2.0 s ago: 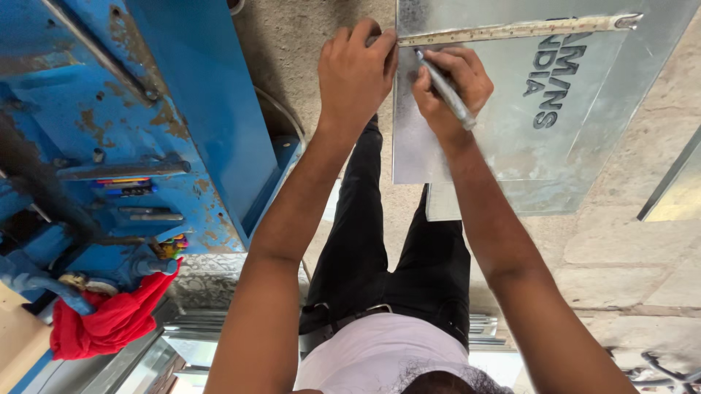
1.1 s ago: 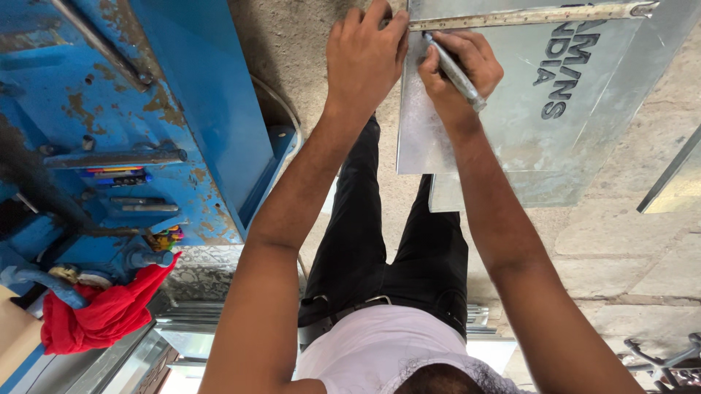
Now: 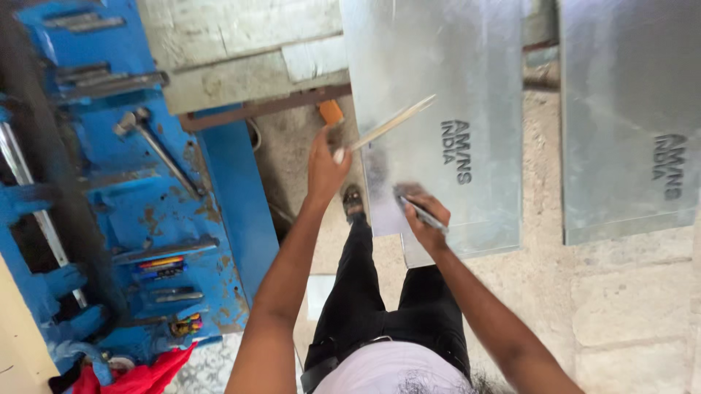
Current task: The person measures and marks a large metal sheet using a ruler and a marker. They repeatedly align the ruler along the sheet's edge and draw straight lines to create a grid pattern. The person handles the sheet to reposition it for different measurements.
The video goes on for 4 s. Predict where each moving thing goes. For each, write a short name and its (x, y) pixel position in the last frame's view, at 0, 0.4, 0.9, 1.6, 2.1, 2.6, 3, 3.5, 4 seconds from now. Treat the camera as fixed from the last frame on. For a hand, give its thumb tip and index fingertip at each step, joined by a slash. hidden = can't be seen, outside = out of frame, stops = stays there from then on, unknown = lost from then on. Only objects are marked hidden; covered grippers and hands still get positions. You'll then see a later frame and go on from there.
small tape measure: (381, 129) (342, 187) (346, 188) (348, 190) (346, 189) (350, 186) (351, 193) (364, 204) (364, 206)
grey marker pen: (424, 214) (448, 199) (452, 191) (472, 203) (478, 208) (476, 187) (460, 165) (462, 172) (536, 145)
galvanized sheet with AM/NS logo: (419, 115) (419, 115) (416, 56) (415, 77) (412, 63) (415, 53) (408, 75) (407, 105) (389, 83)
left hand: (348, 150)/(331, 125) (356, 186)/(346, 175) (364, 189)/(352, 180) (364, 185)/(354, 177) (363, 186)/(356, 179) (364, 184)/(357, 176) (366, 189)/(357, 182) (373, 207)/(363, 202) (378, 211)/(368, 199)
right hand: (409, 204)/(411, 197) (443, 187)/(446, 167) (438, 198)/(445, 175) (460, 207)/(468, 187) (468, 208)/(474, 189) (479, 193)/(471, 170) (464, 182)/(450, 155) (458, 191)/(455, 162) (508, 148)/(538, 124)

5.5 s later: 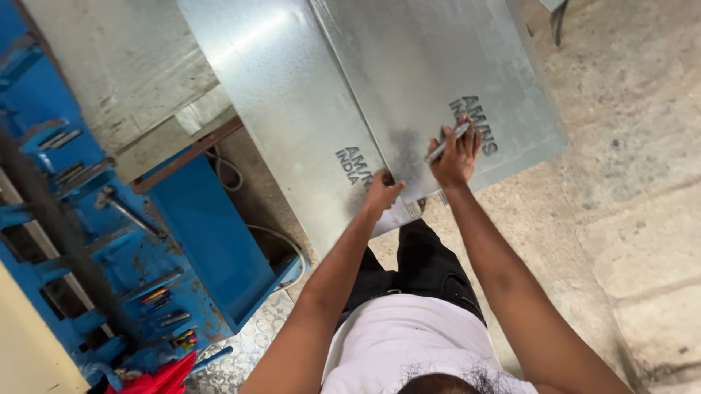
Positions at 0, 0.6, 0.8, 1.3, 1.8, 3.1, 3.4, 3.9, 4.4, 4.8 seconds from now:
small tape measure: (388, 180) (332, 213) (298, 229) (263, 239) (261, 239) (297, 222) (275, 216) (290, 163) (284, 163) (285, 159)
grey marker pen: (448, 142) (387, 182) (343, 208) (310, 222) (322, 229) (339, 199) (342, 202) (361, 133) (356, 144) (347, 150)
galvanized sheet with AM/NS logo: (422, 93) (336, 161) (291, 191) (264, 196) (265, 185) (257, 179) stops
left hand: (404, 183)/(397, 179) (346, 219)/(344, 214) (309, 238)/(303, 225) (273, 241)/(271, 235) (272, 240)/(270, 236) (280, 235)/(273, 215) (237, 234)/(234, 223) (246, 192)/(239, 185) (239, 190)/(233, 180) (241, 185)/(236, 179)
right hand: (433, 140)/(445, 128) (371, 189)/(380, 174) (330, 211)/(336, 195) (311, 240)/(297, 221) (319, 239)/(309, 224) (322, 203)/(330, 194) (329, 206)/(330, 195) (351, 131)/(353, 124) (348, 134)/(355, 132) (341, 139)/(345, 136)

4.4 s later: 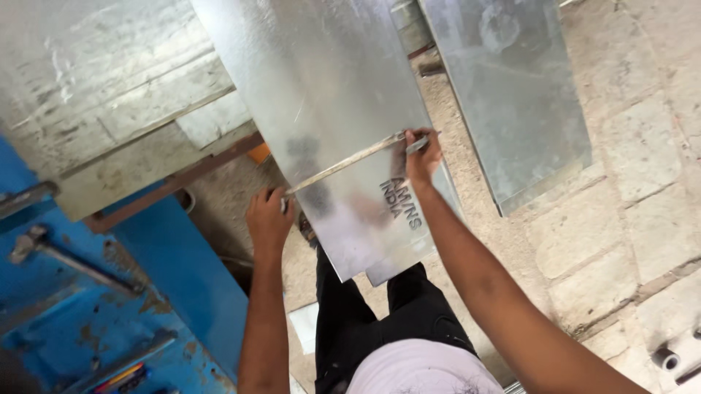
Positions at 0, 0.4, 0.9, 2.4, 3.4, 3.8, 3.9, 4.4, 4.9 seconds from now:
grey marker pen: (418, 143) (409, 150) (422, 149) (338, 196) (316, 196) (316, 196) (315, 196) (316, 195) (320, 199)
right hand: (409, 132)/(416, 131) (403, 138)/(406, 134) (414, 135)/(423, 131) (320, 187)/(317, 183) (299, 191)/(296, 184) (299, 192)/(296, 185) (298, 192)/(295, 186) (299, 191)/(296, 185) (304, 195)/(301, 189)

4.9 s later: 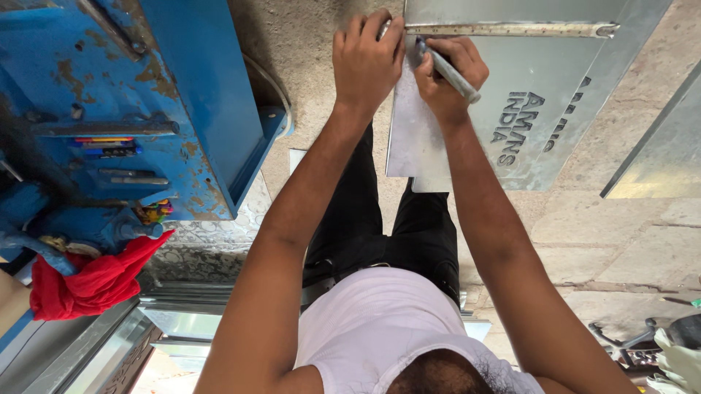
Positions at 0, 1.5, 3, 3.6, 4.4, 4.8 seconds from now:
small tape measure: (501, 30) (322, 44) (442, 156) (570, 108) (577, 121) (574, 126)
grey marker pen: (449, 72) (463, 85) outside outside outside outside
galvanized sheet with AM/NS logo: (499, 85) (499, 85) outside outside stops
plain galvanized sheet: (668, 134) (668, 134) (668, 134) outside outside outside
left hand: (402, 37)/(398, 18) (326, 55)/(329, 52) (449, 162)/(439, 137) (594, 116)/(573, 106) (594, 127)/(585, 114) (598, 128)/(588, 111)
right hand: (429, 54)/(432, 43) (436, 72)/(436, 65) outside (691, 106)/outside outside outside

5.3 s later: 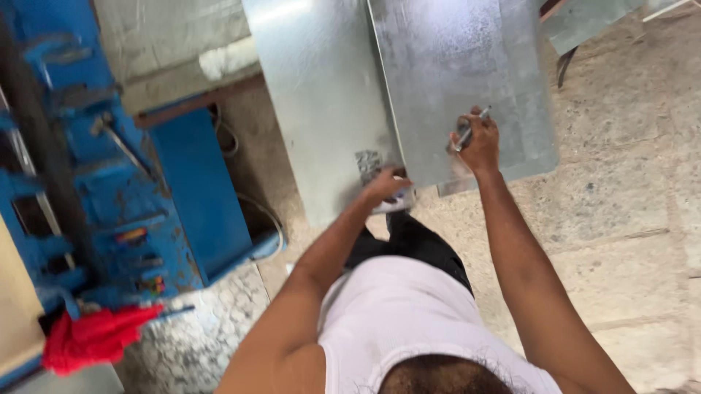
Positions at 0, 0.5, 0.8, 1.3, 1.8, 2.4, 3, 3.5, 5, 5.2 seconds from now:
small tape measure: (398, 175) (286, 198) (280, 200) (288, 205) (304, 198) (312, 153) (313, 122) (301, 114) stops
grey marker pen: (469, 131) (352, 179) (349, 183) (366, 195) (332, 197) (395, 135) (390, 115) (325, 125) (279, 135) (281, 136)
plain galvanized sheet: (444, 93) (331, 119) (327, 123) (320, 137) stops
left hand: (410, 180)/(407, 173) (300, 202)/(295, 197) (293, 205)/(288, 204) (302, 212)/(298, 213) (309, 208)/(300, 173) (260, 173)/(258, 163) (262, 136)/(257, 132) stops
right hand: (452, 135)/(466, 116) (343, 190)/(342, 171) (349, 199)/(338, 180) (359, 209)/(356, 186) (315, 195)/(323, 188) (378, 133)/(389, 126) (391, 104)/(390, 106) (316, 115)/(313, 116) (267, 131)/(267, 128) (269, 133)/(269, 131)

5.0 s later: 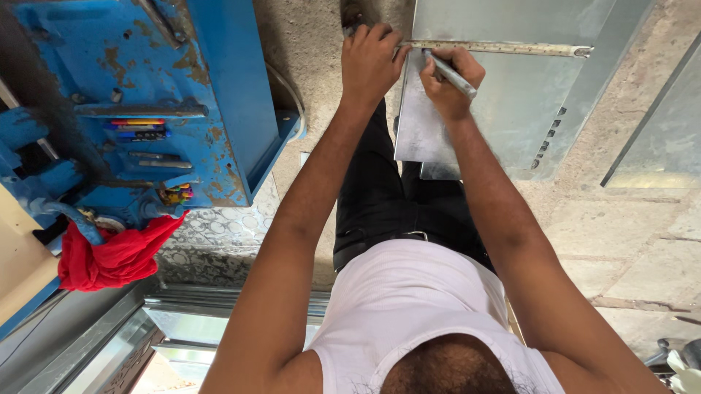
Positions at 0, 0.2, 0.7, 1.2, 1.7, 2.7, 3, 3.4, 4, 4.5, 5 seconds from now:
small tape measure: (493, 47) (493, 47) (494, 49) (492, 50) (493, 47) (494, 49) (495, 47) (419, 21) (385, 128) (397, 129) (398, 124)
grey marker pen: (451, 74) (452, 76) (451, 77) (461, 78) (456, 77) (450, 77) (458, 78) (516, 141) (552, 178) (537, 155) (540, 153)
plain galvanized sheet: (498, 79) (498, 79) (498, 79) (498, 79) (498, 79) (498, 79) (498, 79) (498, 79) (491, 55) (496, 32) (504, 23)
left hand: (408, 46)/(398, 36) (408, 46)/(398, 36) (408, 48)/(398, 37) (408, 49)/(398, 38) (407, 46)/(396, 37) (407, 46)/(398, 36) (407, 44)/(398, 34) (407, 43)/(387, 8) (399, 136)/(391, 118) (413, 139)/(402, 125) (413, 135)/(404, 119)
right hand: (430, 57)/(435, 55) (430, 60)/(435, 58) (429, 62)/(436, 60) (436, 63)/(440, 62) (434, 59)/(439, 57) (431, 60)/(440, 60) (436, 65)/(444, 64) (495, 121)/(504, 122) (550, 164)/(562, 154) (526, 147)/(550, 143) (526, 146)/(548, 140)

